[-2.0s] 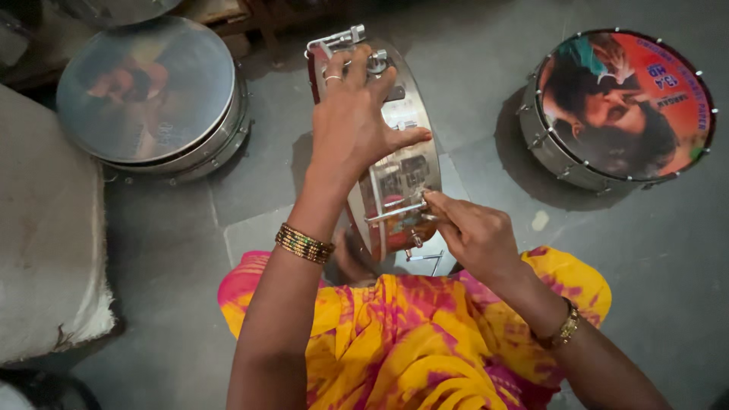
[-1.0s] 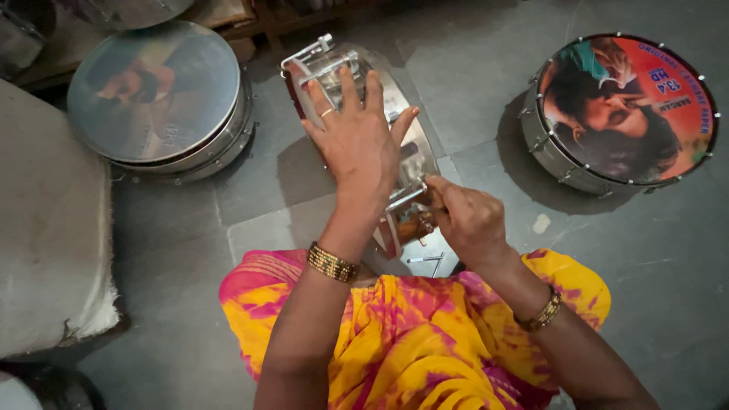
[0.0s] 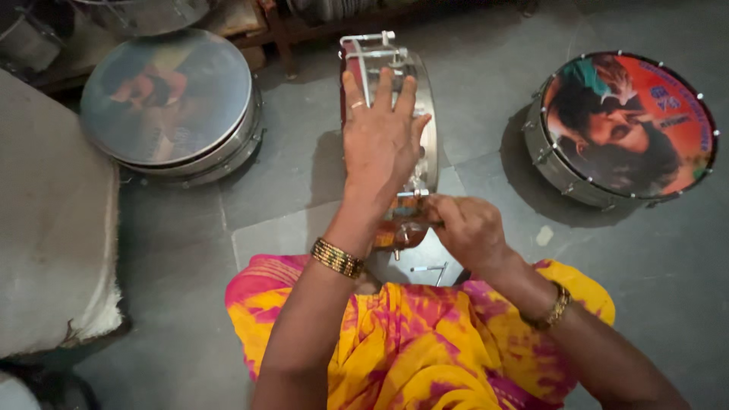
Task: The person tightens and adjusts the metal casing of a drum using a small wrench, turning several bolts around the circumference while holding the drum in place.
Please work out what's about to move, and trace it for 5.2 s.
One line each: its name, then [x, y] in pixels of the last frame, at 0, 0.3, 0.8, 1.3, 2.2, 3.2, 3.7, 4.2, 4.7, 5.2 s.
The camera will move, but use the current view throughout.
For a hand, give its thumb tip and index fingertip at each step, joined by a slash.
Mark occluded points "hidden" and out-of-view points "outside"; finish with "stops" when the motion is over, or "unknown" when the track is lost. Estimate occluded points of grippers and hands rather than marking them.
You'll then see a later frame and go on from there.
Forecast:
shiny steel drum with red rim: [390, 145] [394, 144] [395, 142] [396, 143] [391, 146] [387, 155] [383, 172] [388, 176] [385, 171] [380, 170]
small steel wrench: hidden hidden hidden hidden [450, 207] [450, 158] [439, 177] [469, 211] [450, 193] hidden
hooked metal tension bolt: [405, 112] [405, 112] [405, 112] [405, 112] [405, 112] [409, 149] [394, 195] [399, 208] stops
left hand: [428, 116]/[410, 74] [427, 115]/[410, 91] [430, 143]/[414, 92] [427, 142]/[416, 93] [406, 134]/[408, 96] [401, 158]/[406, 135] [410, 113]/[384, 74] [410, 139]/[394, 94] [408, 136]/[399, 95] [411, 128]/[394, 97]
right hand: [432, 205]/[438, 209] [427, 200]/[428, 181] [435, 202]/[434, 179] [436, 204]/[435, 187] [431, 201]/[434, 186] [429, 158]/[427, 142] [443, 188]/[425, 169] [462, 218]/[463, 195] [446, 198]/[450, 194] [465, 250]/[446, 202]

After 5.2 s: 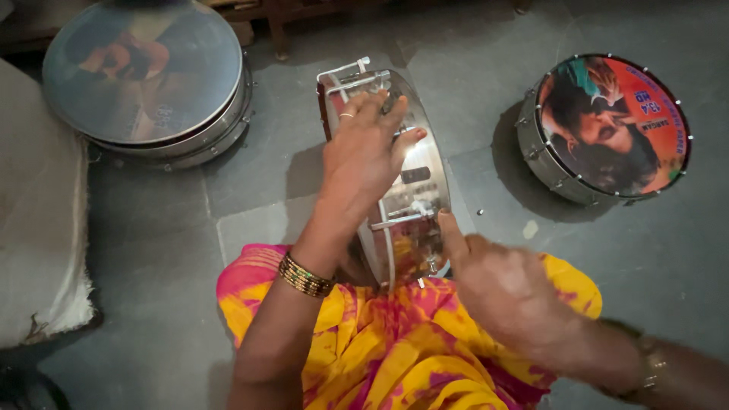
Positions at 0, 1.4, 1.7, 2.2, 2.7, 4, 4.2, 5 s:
small steel wrench: hidden [466, 213] [442, 196] [461, 213] [481, 231] [475, 253] [486, 189] [457, 162]
hooked metal tension bolt: [402, 220] [416, 213] [414, 217] stops
right hand: [471, 262]/[453, 213] [467, 217]/[471, 210] [442, 193]/[439, 187] [457, 267]/[439, 230] [489, 241]/[483, 224] [476, 250]/[470, 269] [485, 154]/[476, 206] [427, 144]/[449, 197]

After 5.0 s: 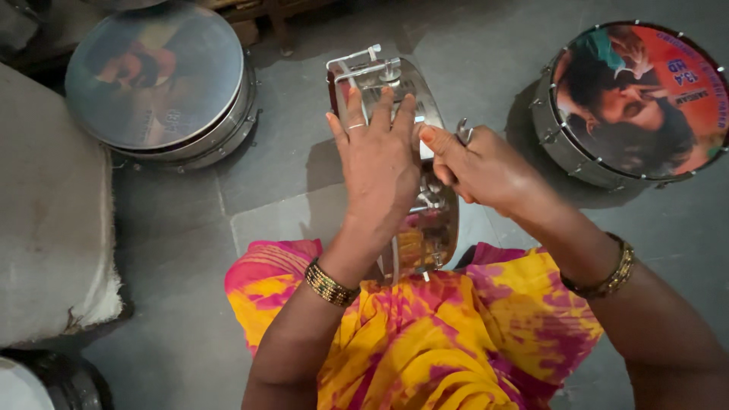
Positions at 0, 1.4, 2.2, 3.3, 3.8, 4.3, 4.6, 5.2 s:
shiny steel drum with red rim: [396, 167] [401, 172] [402, 171] [400, 169] [402, 169] [404, 180] [402, 176] [400, 166]
small steel wrench: [458, 148] [456, 243] [449, 158] [490, 182] [454, 165] [452, 266] [495, 183] [464, 141]
right hand: [425, 131]/[451, 184] [427, 250]/[450, 245] [419, 143]/[443, 190] [475, 157]/[479, 200] [421, 159]/[448, 196] [432, 291]/[455, 280] [480, 158]/[483, 205] [429, 126]/[457, 176]

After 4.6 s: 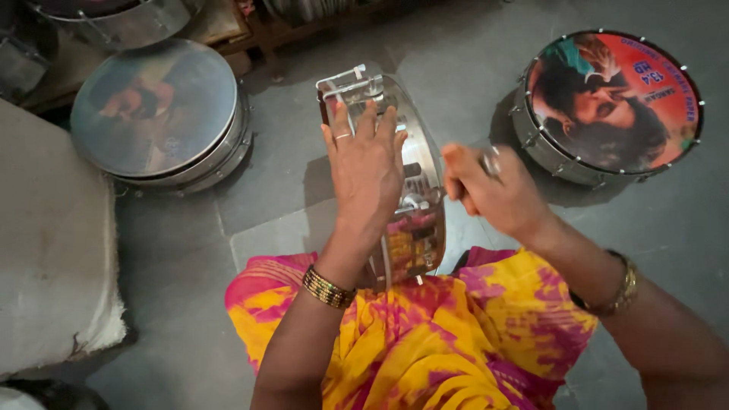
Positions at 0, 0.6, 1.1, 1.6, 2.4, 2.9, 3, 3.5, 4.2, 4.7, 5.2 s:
small steel wrench: [469, 178] [439, 142] [436, 240] [455, 153] [486, 205] [431, 155] [445, 186] hidden hidden hidden hidden
right hand: [453, 155]/[461, 200] [406, 130]/[436, 174] [411, 263]/[436, 254] [426, 132]/[436, 183] [463, 194]/[461, 225] [403, 147]/[423, 182] [416, 191]/[420, 199] [464, 216]/[477, 214] [433, 216]/[423, 196] [451, 231]/[428, 202] [455, 222]/[440, 185]

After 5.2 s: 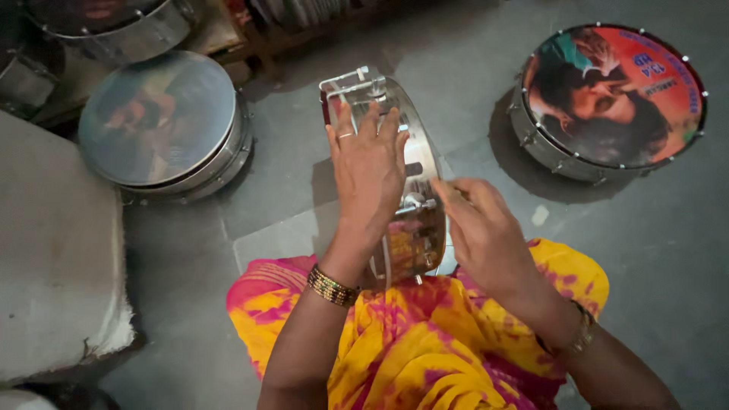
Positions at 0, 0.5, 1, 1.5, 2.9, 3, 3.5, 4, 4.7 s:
hooked metal tension bolt: [411, 208] [408, 210] [411, 210] [414, 208] [439, 171] [473, 153] hidden hidden hidden
left hand: [406, 138]/[395, 113] [404, 132]/[394, 105] [406, 134]/[397, 107] [406, 135]/[397, 108] [371, 158]/[396, 110] [370, 155]/[394, 110] [378, 143]/[394, 107] [378, 147]/[386, 105] [357, 94]/[351, 88]
right hand: [456, 221]/[440, 185] [454, 236]/[430, 199] [438, 221]/[435, 186] [440, 211]/[438, 200] [466, 188]/[458, 180] [488, 173]/[487, 166] [443, 244]/[448, 237] [429, 247]/[430, 238] [427, 250]/[428, 242]

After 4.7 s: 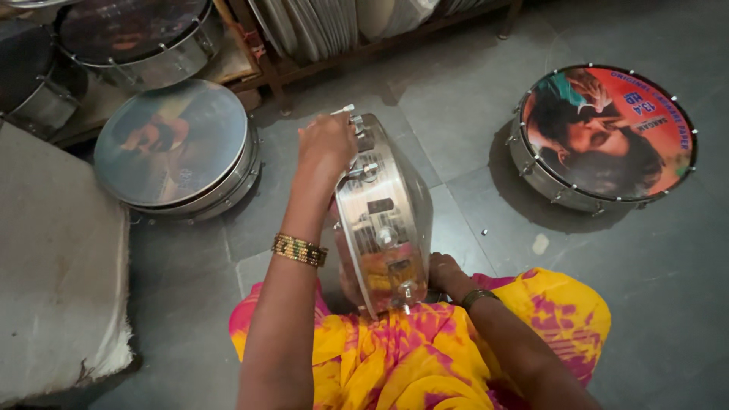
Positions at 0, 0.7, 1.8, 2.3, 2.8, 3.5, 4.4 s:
shiny steel drum with red rim: [382, 216] [387, 221] [375, 206] stops
small steel wrench: hidden hidden [475, 196] [437, 181] [409, 175] [426, 254] [408, 166]
left hand: [353, 127]/[347, 122] [366, 134]/[350, 136] [395, 150]/[361, 134] [394, 149]/[361, 130] [393, 149]/[356, 126] [395, 151]/[367, 122] [392, 154]/[364, 120]
right hand: [423, 278]/[425, 271] [411, 256]/[401, 258] [498, 165]/[495, 170] [440, 157]/[449, 156] [388, 153]/[402, 178] [413, 251]/[413, 254] [382, 147]/[389, 176]

